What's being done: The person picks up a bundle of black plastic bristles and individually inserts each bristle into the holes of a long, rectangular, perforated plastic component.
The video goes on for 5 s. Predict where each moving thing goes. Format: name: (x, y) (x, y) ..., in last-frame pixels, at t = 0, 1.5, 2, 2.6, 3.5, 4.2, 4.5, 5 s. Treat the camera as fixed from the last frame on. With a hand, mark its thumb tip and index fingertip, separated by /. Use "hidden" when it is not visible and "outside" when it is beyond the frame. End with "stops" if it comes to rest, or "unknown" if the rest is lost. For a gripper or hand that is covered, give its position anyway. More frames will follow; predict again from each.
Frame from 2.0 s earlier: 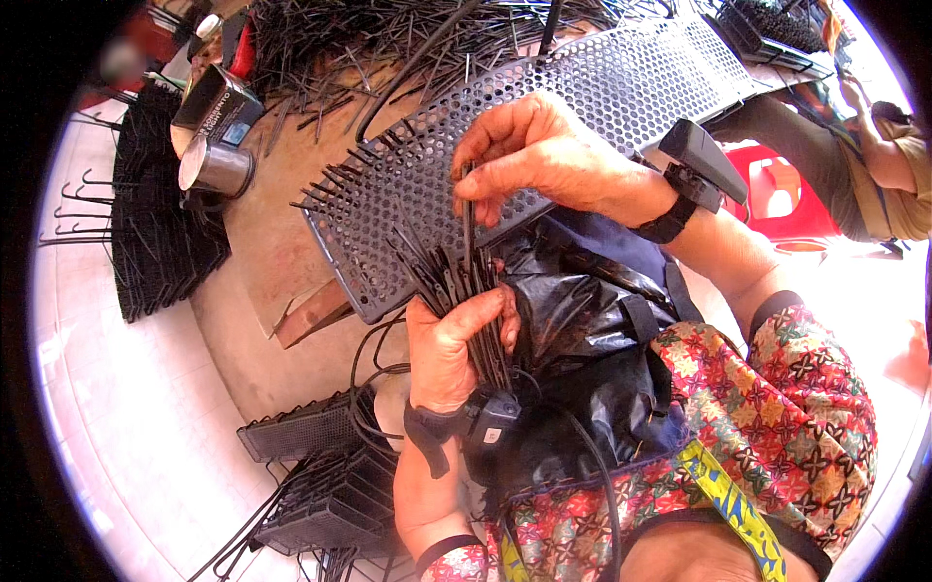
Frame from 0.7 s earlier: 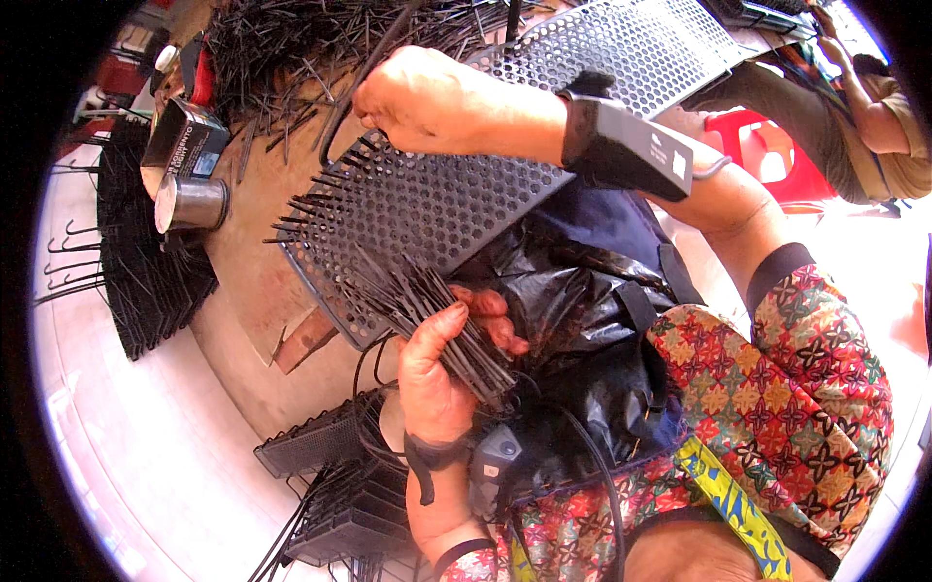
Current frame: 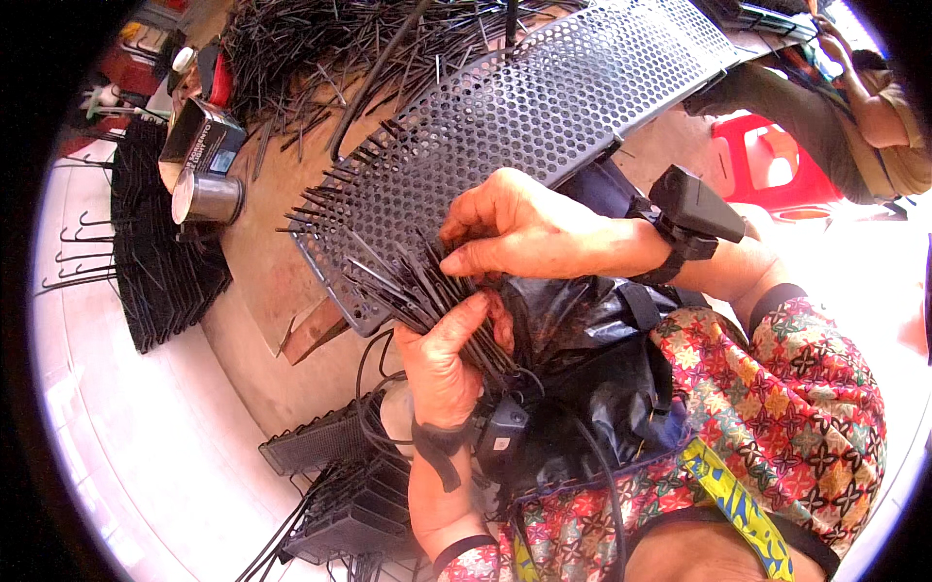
bundle of black plastic bristles: (437, 298) (430, 296) (433, 298) (434, 305) (438, 305) (419, 294) (428, 303) (471, 281)
few black plastic bristles: hidden (482, 141) (458, 67) (447, 80) (385, 98) hidden hidden hidden
left hand: (478, 297)/(477, 277) (477, 290)/(471, 273) (476, 289)/(456, 262) (479, 298)/(458, 269) (479, 303)/(462, 277) (462, 303)/(452, 283) (487, 318)/(480, 294) (520, 317)/(512, 287)
right hand: (450, 270)/(447, 253) (492, 112)/(483, 103) (464, 49)/(460, 36) (467, 61)/(449, 53) (408, 94)/(393, 86) (411, 141)/(407, 105) (400, 234)/(388, 191) (410, 226)/(431, 250)

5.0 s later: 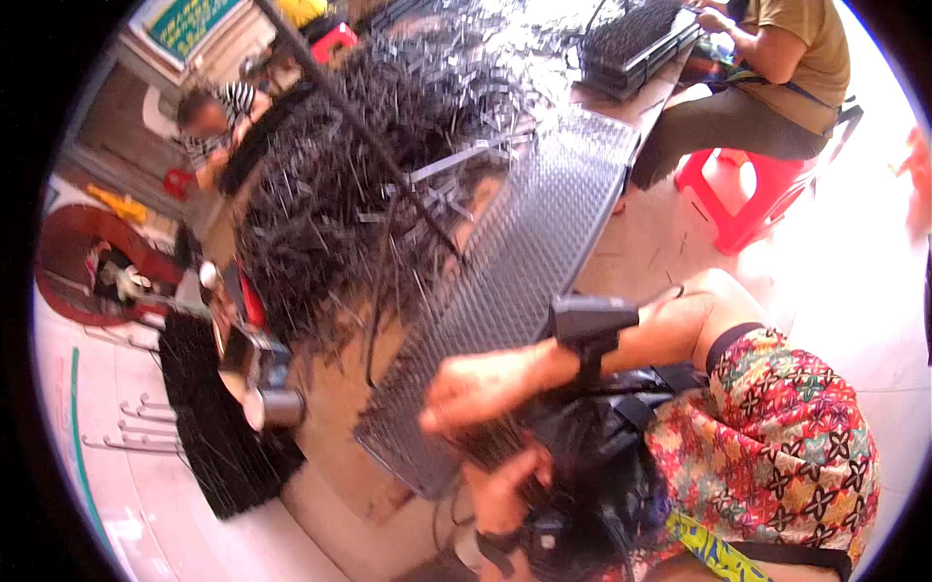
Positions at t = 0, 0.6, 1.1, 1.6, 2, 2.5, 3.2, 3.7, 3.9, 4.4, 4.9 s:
bundle of black plastic bristles: (488, 441) (473, 429) (477, 433) (486, 434) (472, 439) (468, 438) (470, 438) stops
few black plastic bristles: hidden hidden (502, 398) (505, 390) (475, 313) (446, 278) (431, 296) (414, 304) (405, 311) hidden hidden
left hand: (527, 456)/(521, 435) (507, 418)/(502, 404) (505, 426)/(499, 410) (516, 424)/(508, 411) (495, 430)/(489, 421) (495, 428)/(485, 418) (495, 428)/(486, 420) (495, 428)/(487, 422) (491, 430)/(485, 424) (492, 430)/(485, 421) (502, 430)/(492, 417)
right hand: (431, 423)/(454, 429) (475, 411)/(477, 409) (483, 387)/(485, 387) (493, 385)/(496, 383) (466, 289)/(465, 288) (445, 259)/(438, 250) (431, 291)/(423, 282) (415, 313)/(402, 303) (413, 310)/(398, 303) (415, 297)/(419, 285) (466, 413)/(471, 393)

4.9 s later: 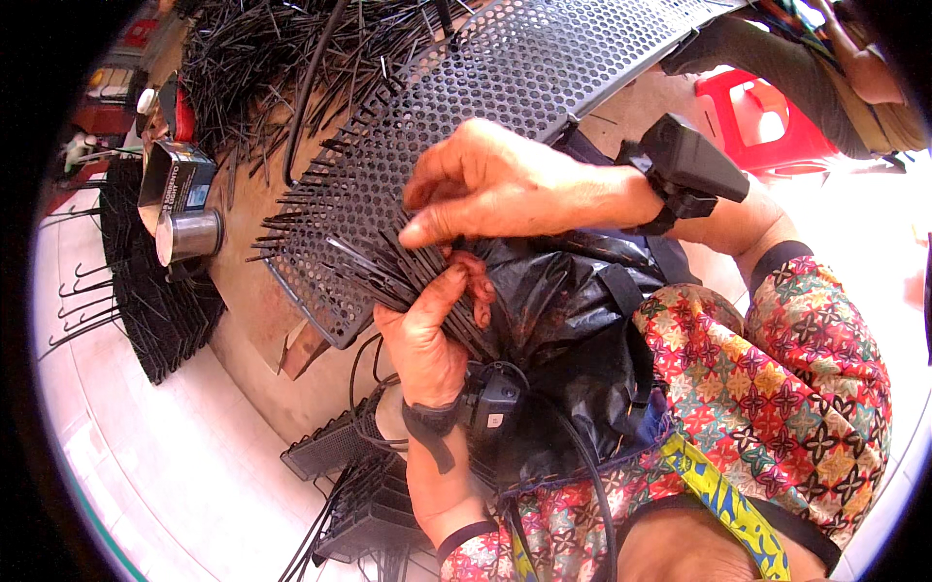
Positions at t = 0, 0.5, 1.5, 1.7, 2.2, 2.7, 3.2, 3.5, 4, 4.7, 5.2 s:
bundle of black plastic bristles: (415, 284) (420, 274) (420, 284) (422, 281) (419, 283) (416, 281) (428, 278) (436, 279) (425, 280) stops
few black plastic bristles: hidden (464, 243) (432, 53) (426, 62) (391, 66) hidden hidden hidden hidden hidden hidden
few black plastic bristles: hidden hidden hidden hidden hidden hidden (465, 239) (473, 240) (472, 26) (432, 49) hidden
left hand: (459, 268)/(447, 249) (461, 264)/(457, 248) (453, 264)/(447, 260) (454, 266)/(446, 261) (454, 266)/(448, 261) (451, 262)/(448, 251) (471, 265)/(469, 249) (478, 267)/(473, 252) (461, 264)/(453, 254) stops
right hand: (414, 235)/(424, 211) (442, 201)/(446, 205) (441, 25)/(432, 17) (426, 46)/(417, 37) (397, 61)/(394, 51) (413, 178)/(421, 144) (446, 206)/(450, 210) (461, 228)/(461, 226) outside (418, 27)/(424, 19) (414, 44)/(416, 30)

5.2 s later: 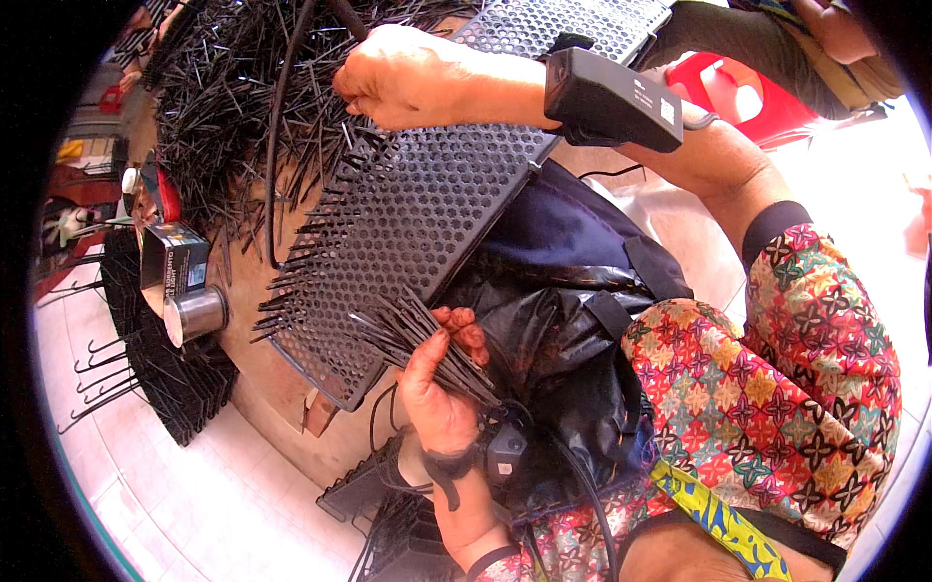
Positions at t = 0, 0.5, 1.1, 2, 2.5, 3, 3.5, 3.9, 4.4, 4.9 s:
bundle of black plastic bristles: (418, 342) (421, 340) (434, 339) (426, 349) (419, 358) (383, 396) (372, 398) (383, 396) stops
few black plastic bristles: hidden hidden (469, 296) (382, 122) hidden hidden hidden hidden hidden hidden
few black plastic bristles: hidden hidden hidden hidden hidden (326, 299) (253, 310) (255, 328) hidden hidden
left hand: (435, 335)/(441, 313) (445, 328)/(453, 311) (470, 324)/(468, 310) (460, 326)/(447, 316) (455, 335)/(442, 318) (392, 369)/(402, 358) (385, 372)/(393, 362) (395, 372)/(401, 363) (403, 369)/(411, 361) (399, 369)/(404, 357)
right hand: (363, 109)/(363, 94) (377, 130)/(404, 110) (444, 271)/(457, 273) (386, 112)/(407, 99) (434, 331)/(434, 318) (295, 261)/(298, 248) (242, 304)/(231, 288) (248, 327)/(234, 314) (255, 331)/(252, 312) (263, 307)/(255, 291)

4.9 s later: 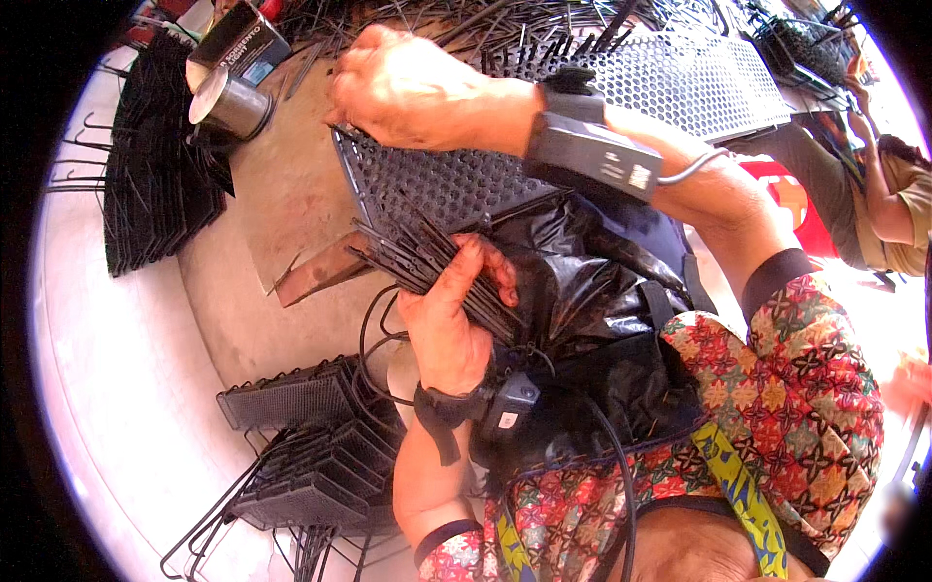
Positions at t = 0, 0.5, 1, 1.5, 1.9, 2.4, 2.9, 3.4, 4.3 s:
bundle of black plastic bristles: (434, 269) (441, 267) (427, 269) (434, 271) (400, 271) (416, 274) (420, 269) (428, 265) (433, 270)
few black plastic bristles: hidden hidden (449, 208) (462, 197) (386, 92) (364, 120) (353, 125) hidden hidden
left hand: (470, 247)/(473, 242) (481, 249)/(481, 236) (458, 244)/(460, 232) (471, 248)/(476, 243) (431, 239)/(425, 219) (444, 246)/(430, 220) (453, 246)/(440, 225) (469, 250)/(475, 234) (464, 245)/(464, 231)
right hand: (351, 120)/(354, 100) (429, 202)/(450, 206) (449, 198)/(452, 194) (445, 162)/(444, 157) (386, 54)/(388, 41) (363, 112)/(369, 99) (362, 117)/(370, 98) (433, 228)/(437, 209) (428, 58)/(423, 41)

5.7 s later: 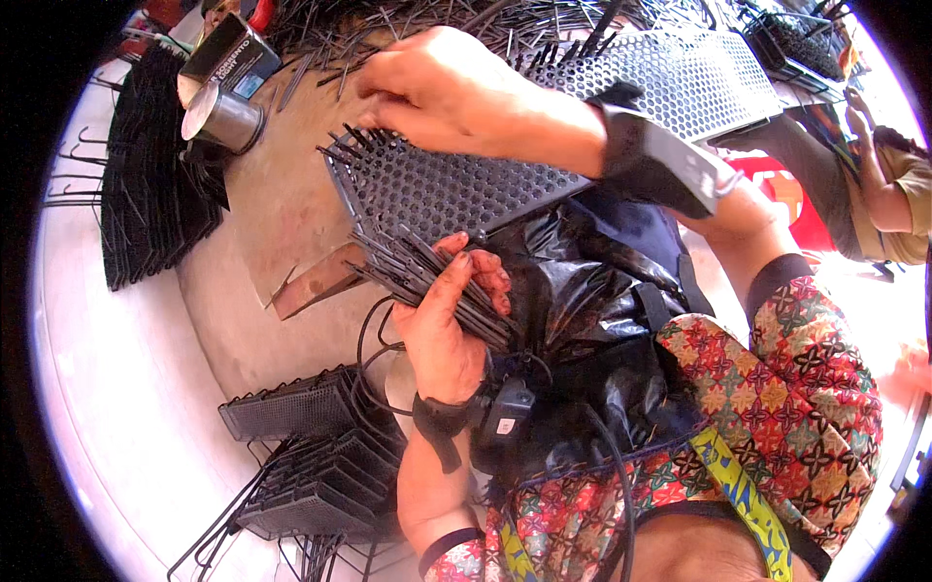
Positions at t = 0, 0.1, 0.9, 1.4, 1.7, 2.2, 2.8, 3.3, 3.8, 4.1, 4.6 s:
bundle of black plastic bristles: (428, 281) (426, 283) (434, 280) (429, 283) (420, 289) (387, 301) (413, 287) (430, 278) (424, 279) (432, 290) (439, 292)
few black plastic bristles: hidden hidden (476, 220) (446, 80) (430, 85) (417, 104) hidden hidden hidden hidden hidden
few black plastic bristles: hidden hidden hidden hidden hidden hidden hidden (479, 202) (499, 96) (468, 77) (448, 84)
left hand: (460, 261)/(460, 243) (466, 263)/(468, 244) (485, 263)/(478, 252) (464, 257)/(468, 246) (447, 260)/(455, 248) (403, 263)/(400, 236) (444, 262)/(453, 233) (472, 251)/(477, 244) (464, 261)/(473, 244) (455, 262)/(466, 247) (455, 266)/(473, 253)
right hand: (374, 127)/(388, 111) (398, 197)/(403, 172) (467, 200)/(466, 196) (460, 50)/(457, 24) (433, 71)/(436, 44) (418, 92)/(410, 72) (413, 143)/(407, 98) (469, 176)/(474, 188) (506, 79)/(497, 53) (483, 56)/(473, 29) (446, 74)/(434, 47)

